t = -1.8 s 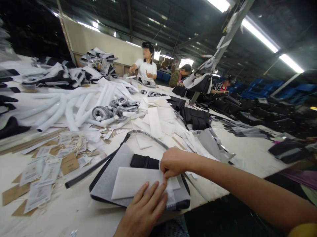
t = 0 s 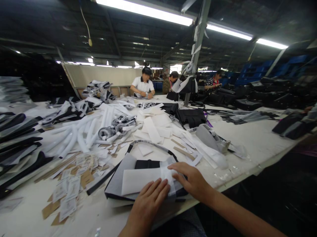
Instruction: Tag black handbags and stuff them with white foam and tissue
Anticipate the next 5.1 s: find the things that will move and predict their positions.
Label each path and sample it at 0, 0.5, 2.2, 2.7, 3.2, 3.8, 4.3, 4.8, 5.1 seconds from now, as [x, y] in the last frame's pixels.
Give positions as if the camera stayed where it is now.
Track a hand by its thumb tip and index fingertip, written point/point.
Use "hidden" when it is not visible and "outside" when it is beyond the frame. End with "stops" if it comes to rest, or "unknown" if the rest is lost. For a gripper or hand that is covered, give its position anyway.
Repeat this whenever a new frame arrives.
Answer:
black handbag wrapped in tissue: [146, 178] [148, 179] [135, 173] [136, 170] [137, 167] [136, 162] [135, 157] stops
white foam sheet: [150, 180] [152, 176] [136, 167] [136, 164] [135, 162] [131, 160] hidden hidden hidden
white tissue strip: hidden hidden hidden [206, 149] [185, 148] [154, 202] [152, 198] [151, 203] [150, 207]
left hand: [160, 196]/[171, 187] [133, 184]/[146, 183] [127, 196]/[132, 179] unknown
right hand: [172, 174]/[168, 168] [181, 198]/[170, 190] [168, 190]/[163, 184] [208, 150]/[204, 150] [186, 159]/[182, 159] [149, 191]/[139, 174] [147, 162]/[142, 157] unknown

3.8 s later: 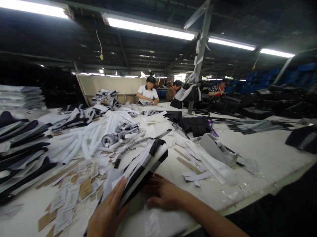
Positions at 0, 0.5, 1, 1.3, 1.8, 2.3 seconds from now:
black handbag wrapped in tissue: [136, 172] [135, 167] [136, 168] [137, 166] [155, 183] [154, 186]
white foam sheet: [131, 170] hidden hidden hidden [158, 184] [157, 185]
white tissue strip: [153, 221] [152, 215] [150, 222] [149, 226] [150, 236] outside
left hand: [121, 199]/[124, 180] [117, 198]/[118, 178] [118, 198]/[121, 178] [122, 192]/[123, 175] [144, 214]/[156, 201] [139, 214]/[149, 197]
right hand: [148, 207]/[139, 187] [147, 173]/[143, 167] unknown

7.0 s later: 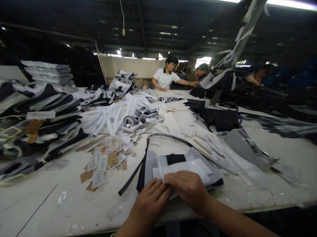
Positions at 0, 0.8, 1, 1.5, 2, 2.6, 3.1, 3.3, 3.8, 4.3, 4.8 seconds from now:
white tissue strip: [162, 168] [166, 176] [166, 174] [163, 176] [164, 179] [162, 177] [164, 178] [165, 181] [174, 224] [175, 223] [166, 189]
left hand: [167, 197]/[175, 187] [160, 193]/[167, 183] [163, 198]/[172, 188] [162, 200]/[172, 191] [164, 199]/[172, 191] [167, 196]/[172, 192] [163, 202]/[173, 192] [163, 202]/[173, 192] [161, 201]/[173, 191] [164, 204]/[173, 193] [160, 209]/[167, 200]
right hand: [170, 182]/[164, 182] [179, 207]/[167, 200] [177, 205]/[168, 201] [164, 162]/[160, 159] [160, 158]/[157, 159] [154, 161]/[154, 164] [174, 179]/[167, 173] [192, 236]/[179, 225] outside [183, 226]/[172, 222] [170, 182]/[163, 185]

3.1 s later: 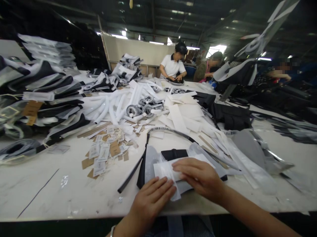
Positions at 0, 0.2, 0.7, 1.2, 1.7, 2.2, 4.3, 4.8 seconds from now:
white tissue strip: [167, 174] [167, 176] [174, 219] [176, 220] [168, 184] [166, 178] [163, 172] [163, 172]
left hand: [165, 199]/[176, 189] [165, 199]/[176, 190] [163, 197]/[176, 189] [166, 200]/[176, 191] [162, 206]/[170, 197] [159, 202]/[169, 195] unknown
right hand: [179, 178]/[172, 171] [192, 234]/[181, 222] outside/[173, 233] [186, 228]/[175, 222] [173, 179]/[166, 181] [166, 174]/[169, 170] outside/[307, 174] [299, 182]/[293, 182]

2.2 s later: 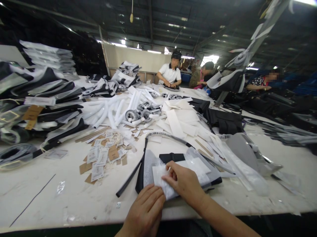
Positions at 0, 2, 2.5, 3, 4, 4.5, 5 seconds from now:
right hand: [164, 177]/[167, 173] [306, 175]/[292, 174] [287, 182]/[282, 182] [271, 208]/[256, 204] [164, 176]/[164, 172] [163, 179]/[163, 169] [158, 164]/[160, 155]

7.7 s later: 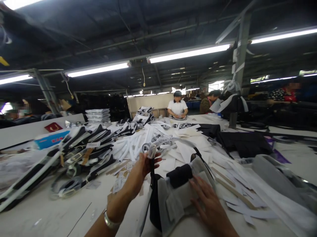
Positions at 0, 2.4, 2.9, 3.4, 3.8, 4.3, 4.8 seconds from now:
black handbag wrapped in tissue: [179, 194] hidden [183, 182] [187, 183] [187, 184] [190, 191] [188, 186]
white foam sheet: [184, 196] hidden hidden hidden hidden [197, 199] [196, 189]
rolled black strap in tissue: hidden [155, 143] [173, 161] [169, 166] [171, 162] [180, 165] [172, 151]
left hand: [143, 151]/[156, 152] [156, 142]/[156, 141] [172, 161]/[170, 160] [177, 145]/[177, 151] [181, 150]/[172, 151] [180, 155]/[178, 161] [172, 143]/[168, 146]

